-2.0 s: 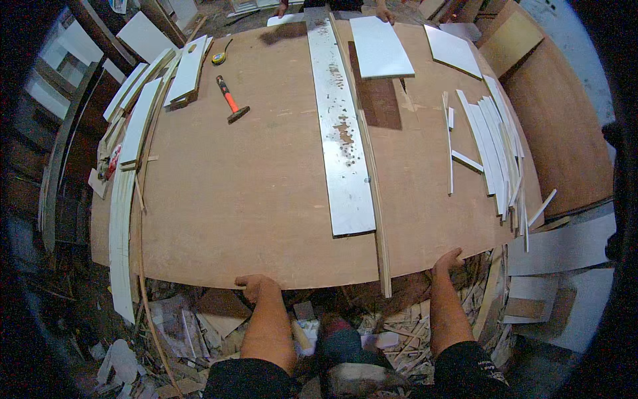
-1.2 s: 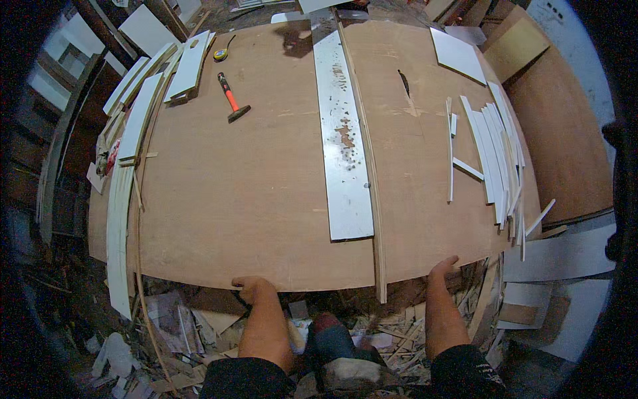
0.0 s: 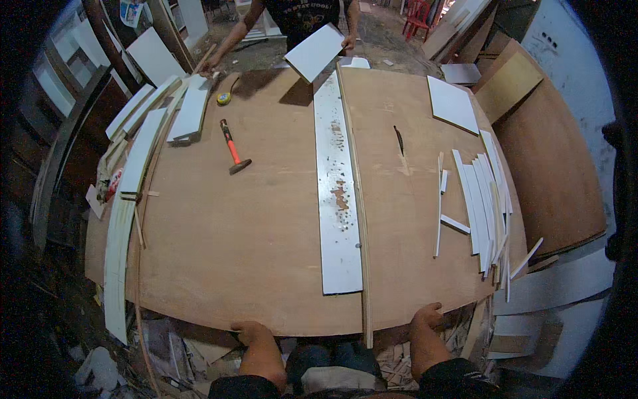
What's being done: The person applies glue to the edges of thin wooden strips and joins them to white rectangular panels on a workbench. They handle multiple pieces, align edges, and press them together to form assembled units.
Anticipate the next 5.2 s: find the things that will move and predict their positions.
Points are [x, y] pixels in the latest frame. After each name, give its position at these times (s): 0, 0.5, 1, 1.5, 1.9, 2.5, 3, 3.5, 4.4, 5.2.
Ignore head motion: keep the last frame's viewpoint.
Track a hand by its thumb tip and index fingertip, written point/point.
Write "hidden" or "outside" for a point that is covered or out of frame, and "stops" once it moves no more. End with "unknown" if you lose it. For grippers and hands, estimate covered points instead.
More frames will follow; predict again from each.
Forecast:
left hand: [240, 327]/[235, 338] [246, 315]/[233, 319] [290, 332]/[280, 325] [291, 331]/[283, 325] [291, 326]/[283, 322] [279, 325]/[271, 320] [275, 330]/[266, 325] [273, 333]/[267, 328] [288, 335]/[277, 331] [281, 335]/[274, 329]
right hand: [440, 303]/[438, 314] [433, 296]/[430, 304] [429, 296]/[433, 300] [436, 297]/[436, 306] [439, 294]/[441, 302] [436, 296]/[434, 306] [430, 301]/[435, 307] [438, 301]/[436, 312] [435, 304]/[435, 314] [429, 303]/[427, 312]

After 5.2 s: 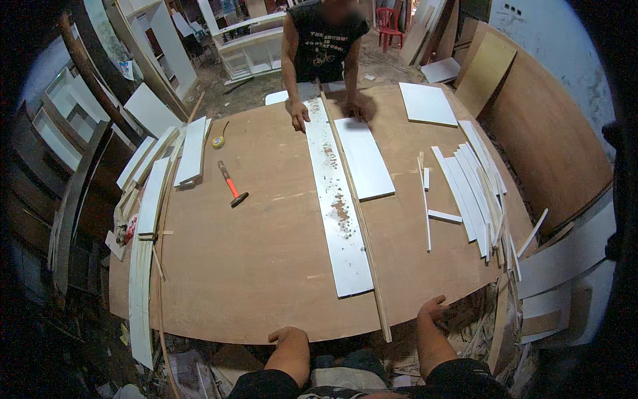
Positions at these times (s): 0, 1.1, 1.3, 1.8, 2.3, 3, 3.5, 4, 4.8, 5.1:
left hand: [302, 347]/[295, 343] [302, 346]/[293, 344] [301, 345]/[293, 344] [301, 345]/[292, 346] [289, 335]/[284, 344] [280, 333]/[287, 340] outside [200, 373]/[196, 370] [139, 238]/[135, 231] [131, 236]/[124, 230]
right hand: [441, 296]/[443, 306] [444, 295]/[447, 305] [445, 297]/[447, 307] [444, 297]/[449, 307] [442, 292]/[448, 296] [440, 280]/[450, 278] [432, 280]/[442, 275] [398, 307]/[411, 298] [233, 296]/[243, 285] [231, 293]/[242, 282]

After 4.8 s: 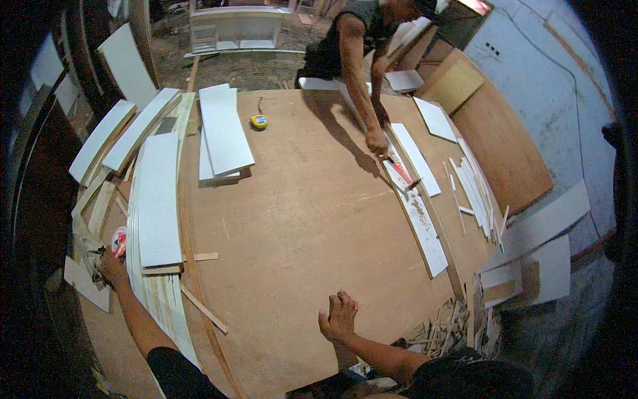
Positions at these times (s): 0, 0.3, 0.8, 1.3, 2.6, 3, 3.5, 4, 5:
red and white glue pouch: [119, 243] [112, 243] [339, 343] [428, 351] [481, 380] [479, 372] [481, 375] outside outside
left hand: [116, 257]/[108, 247] [112, 259]/[100, 251] [318, 349]/[313, 336] [407, 353]/[402, 345] [437, 394]/[444, 389] [432, 387]/[442, 383] [436, 392]/[437, 391] outside outside
right hand: [322, 314]/[333, 298] [317, 312]/[330, 295] [339, 356]/[342, 322] [410, 357]/[403, 343] [452, 381]/[443, 374] [455, 374]/[443, 368] [461, 376]/[442, 373] outside/[409, 398] outside

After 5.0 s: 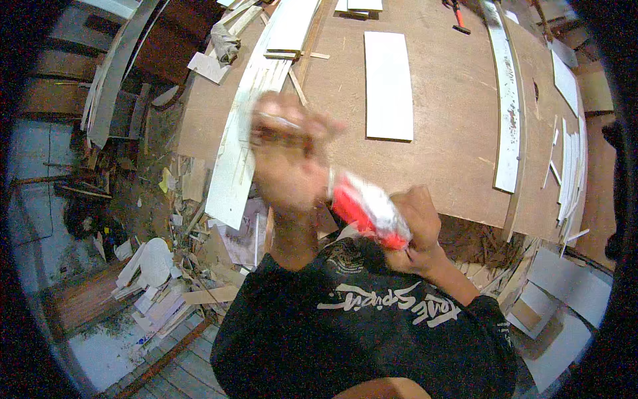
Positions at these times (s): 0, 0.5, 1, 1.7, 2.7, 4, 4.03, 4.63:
red and white glue pouch: [368, 209] [418, 219] [406, 218] [426, 220] [436, 222] [428, 245] [427, 248] [456, 185]
left hand: [241, 111]/[237, 108] [262, 129]/[250, 127] [379, 252]/[371, 191] [358, 207]/[363, 189] [344, 240]/[327, 165] [442, 270]/[441, 212] [435, 278]/[438, 211] [414, 121]/[370, 101]
right hand: [377, 240]/[381, 215] [400, 229]/[405, 208] [403, 243]/[402, 205] [435, 225]/[439, 210] [438, 233]/[424, 204] [390, 268]/[383, 239] [396, 268]/[389, 238] [440, 190]/[458, 185]

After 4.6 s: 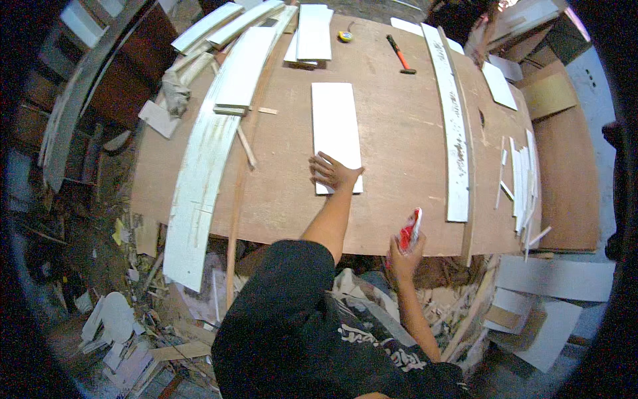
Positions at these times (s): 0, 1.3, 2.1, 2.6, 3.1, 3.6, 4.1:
red and white glue pouch: [409, 232] [393, 227] stops
white rectangular wooden panel: [337, 136] [317, 189] [355, 245] [347, 251] [377, 243] [398, 239] [324, 281]
left hand: [362, 171]/[317, 154] [324, 260]/[286, 254] [335, 287]/[306, 246] [310, 248]/[286, 231] [341, 282]/[316, 246] [387, 310]/[379, 260] [205, 285]/[218, 235]
right hand: [394, 237]/[411, 230] [352, 195]/[328, 194] [371, 238]/[363, 225] [369, 243]/[363, 229] [390, 227]/[374, 215] [390, 235]/[373, 216] [375, 301]/[423, 258]

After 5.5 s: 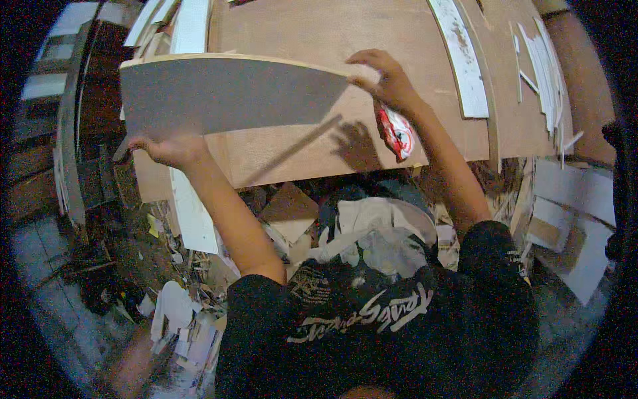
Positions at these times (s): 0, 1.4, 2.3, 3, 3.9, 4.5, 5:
red and white glue pouch: [395, 130] [395, 130] [395, 130] [395, 130] [395, 130] [395, 130] [408, 118]
white rectangular wooden panel: [227, 96] [259, 103] hidden hidden [284, 107] [297, 110] [293, 93]
left hand: [128, 148]/[141, 109] [203, 109]/[204, 112] [266, 72]/[260, 74] [282, 73]/[269, 70] [311, 117]/[301, 75] [345, 140]/[359, 89] [332, 132]/[354, 68]
right hand: [354, 80]/[354, 61] [393, 253]/[395, 254] [392, 161]/[394, 163] [395, 169]/[397, 171] [406, 252]/[403, 250] [400, 155]/[394, 157] [417, 107]/[407, 115]

